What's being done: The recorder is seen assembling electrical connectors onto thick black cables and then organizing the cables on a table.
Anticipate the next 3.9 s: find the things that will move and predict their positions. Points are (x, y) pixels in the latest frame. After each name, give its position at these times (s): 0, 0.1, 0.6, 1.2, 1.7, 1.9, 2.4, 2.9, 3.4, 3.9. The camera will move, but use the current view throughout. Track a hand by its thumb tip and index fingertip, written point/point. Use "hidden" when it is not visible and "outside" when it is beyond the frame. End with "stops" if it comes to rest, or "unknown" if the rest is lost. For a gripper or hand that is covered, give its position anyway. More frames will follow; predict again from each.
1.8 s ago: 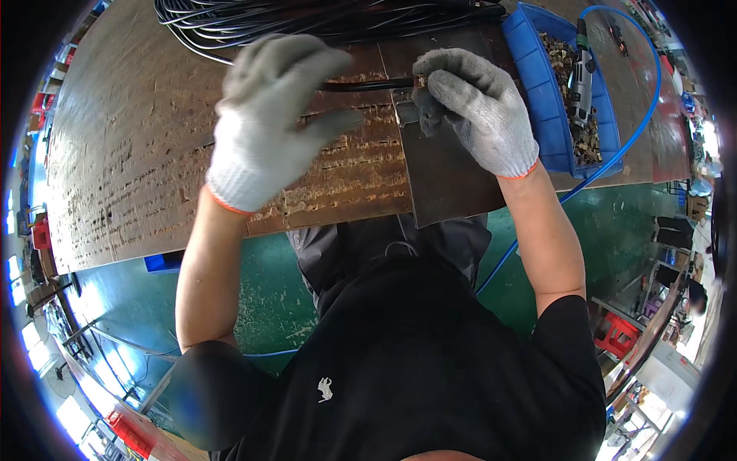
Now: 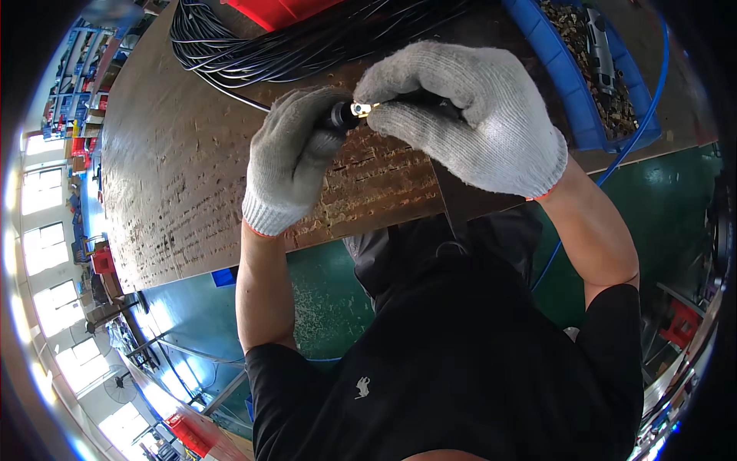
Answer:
black cable with brass connector: (340, 115) (345, 116) (370, 107) (345, 39) (346, 8) (341, 9) (365, 86) (361, 133) (353, 138) hidden
left hand: (339, 135)/(333, 97) (344, 136)/(340, 97) (352, 121)/(361, 86) (286, 12)/(337, 8) outside (392, 6)/(407, 6) (287, 55)/(359, 53) (310, 86)/(378, 74) (315, 98)/(364, 84) (309, 168)/(337, 150)
right hand: (377, 117)/(362, 90) (381, 122)/(369, 96) (401, 103)/(393, 86) (378, 33)/(359, 38) outside outside/(378, 18) (380, 114)/(378, 54) (350, 160)/(340, 118) (336, 172)/(326, 132) (445, 47)/(459, 17)

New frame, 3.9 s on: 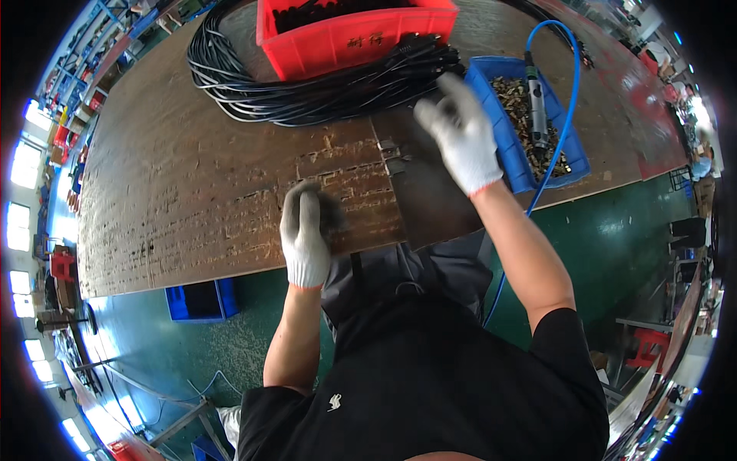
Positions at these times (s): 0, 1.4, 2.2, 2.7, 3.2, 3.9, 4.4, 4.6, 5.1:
bundle of thick black cables: (294, 101) (214, 46) outside (175, 65) (175, 65) (175, 65) (115, 174) (103, 172) (92, 142)
left hand: (306, 191)/(326, 183) (348, 132)/(335, 90) (155, 146)/(166, 128) (152, 356)/(147, 348) (238, 447)/(245, 445) (179, 432)/(185, 430) (148, 416)/(151, 415) (123, 377)/(126, 375) (93, 331)/(97, 331)
right hand: (420, 111)/(433, 89) (399, 204)/(402, 194) (412, 185)/(418, 187) (267, 167)/(275, 154) (220, 131)/(223, 118) (195, 169)/(208, 142) (112, 254)/(124, 234) (105, 261)/(117, 240) (104, 249)/(109, 228)

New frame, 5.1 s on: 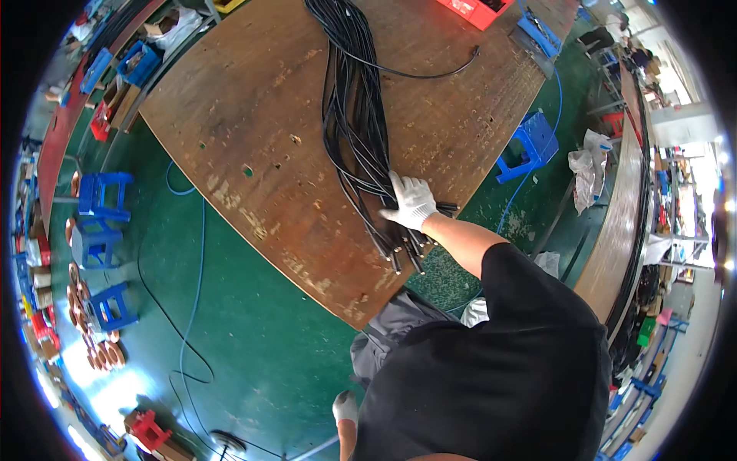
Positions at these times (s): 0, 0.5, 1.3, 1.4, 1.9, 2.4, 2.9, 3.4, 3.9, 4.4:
bundle of thick black cables: (355, 69) (306, 77) (271, 39) (264, 32) (263, 16) outside outside outside outside outside
left hand: (349, 393)/(348, 391) (251, 377)/(254, 375) (142, 275)/(146, 272) (132, 270)/(136, 267) (99, 197)/(103, 199) (119, 102)/(123, 104) (177, 24)/(179, 27) outside outside outside
right hand: (381, 214)/(391, 173) (335, 209)/(358, 193) (238, 217)/(263, 207) (227, 206)/(251, 200) (192, 156)/(213, 151) (185, 88)/(197, 85) (250, 8)/(263, 8) outside outside outside

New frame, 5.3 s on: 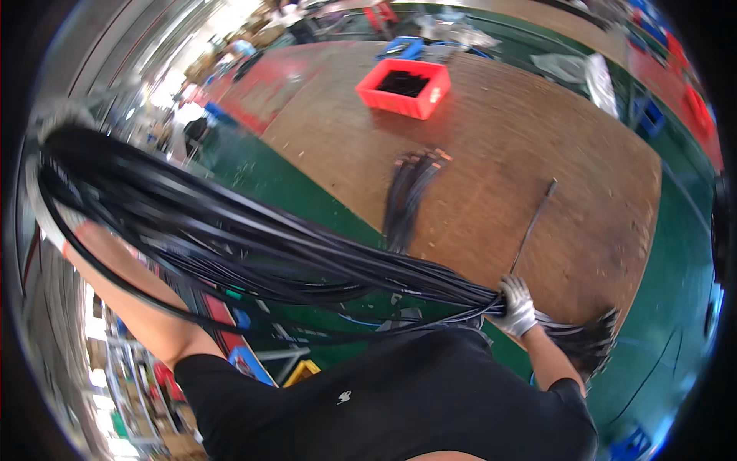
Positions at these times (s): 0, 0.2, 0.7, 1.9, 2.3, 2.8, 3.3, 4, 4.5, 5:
bundle of thick black cables: (219, 225) (170, 247) (135, 240) (174, 174) (166, 138) (175, 111) (175, 115) (199, 96) (236, 86) (242, 87)
left hand: (43, 163)/(55, 141) (39, 206)/(47, 180) (59, 247)/(61, 232) (125, 206)/(130, 203) (116, 155)/(121, 150) (127, 118)/(131, 115) (130, 126)/(134, 124) (188, 89)/(191, 88) (229, 101)/(230, 99) (231, 105)/(236, 103)
right hand: (489, 316)/(502, 284) (449, 295)/(451, 271) (326, 265)/(323, 244) (230, 168)/(226, 169) (222, 174)/(221, 183) (219, 158)/(213, 167) (209, 132)/(204, 143) (209, 117)/(206, 125) (239, 82)/(236, 85) (241, 100)/(243, 101)

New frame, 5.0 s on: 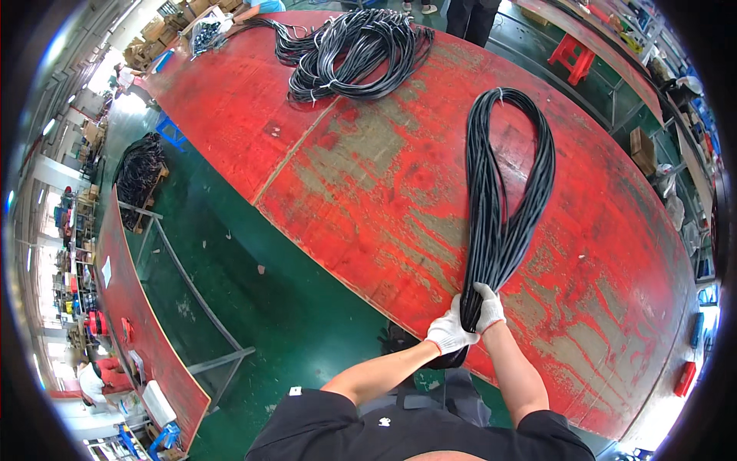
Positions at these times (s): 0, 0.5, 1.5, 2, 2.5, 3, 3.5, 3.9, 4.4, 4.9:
bundle of thick black cables: (495, 225) (475, 194) (423, 236) (435, 182) (422, 177) (404, 160) (406, 143) (411, 154) (417, 147) (399, 152)
left hand: (477, 336)/(459, 294) (473, 205)/(457, 184) (331, 293)/(358, 288) (339, 273)/(350, 267) (317, 268)/(323, 274) (248, 264)/(251, 266) (221, 255)/(224, 260) (221, 214)/(224, 217) (215, 236)/(217, 240) (222, 232)/(224, 234)
right hand: (479, 284)/(479, 281) (487, 163)/(471, 170) (412, 311)/(437, 307) (370, 265)/(415, 258) (368, 250)/(410, 250) (342, 254)/(348, 215) (347, 188)/(352, 182) (383, 163)/(389, 153) (390, 158)/(394, 149) (379, 154)/(379, 146)

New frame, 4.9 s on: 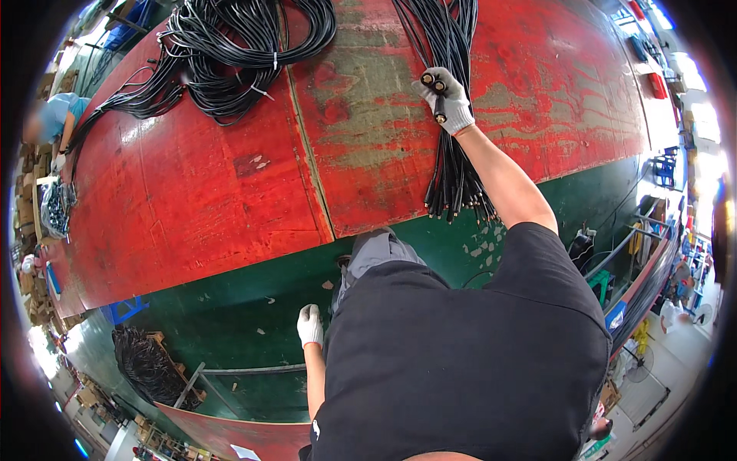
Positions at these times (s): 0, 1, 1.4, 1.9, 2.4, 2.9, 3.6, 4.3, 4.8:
bundle of thick black cables: (451, 67) (429, 31) (425, 31) (431, 32) (432, 33) (445, 29) (435, 33) stops
left hand: (313, 305)/(312, 305) (317, 300)/(315, 299) (321, 305)/(319, 305) (320, 297)/(318, 297) (321, 300)/(320, 301) (326, 300)/(324, 301) stops
right hand: (425, 82)/(423, 74) (427, 39)/(431, 50) (410, 41)/(415, 49) (400, 61)/(402, 59) (387, 75)/(390, 77) (378, 124)/(375, 118) (394, 149)/(385, 145) (395, 156)/(388, 150) (392, 183)/(376, 170)

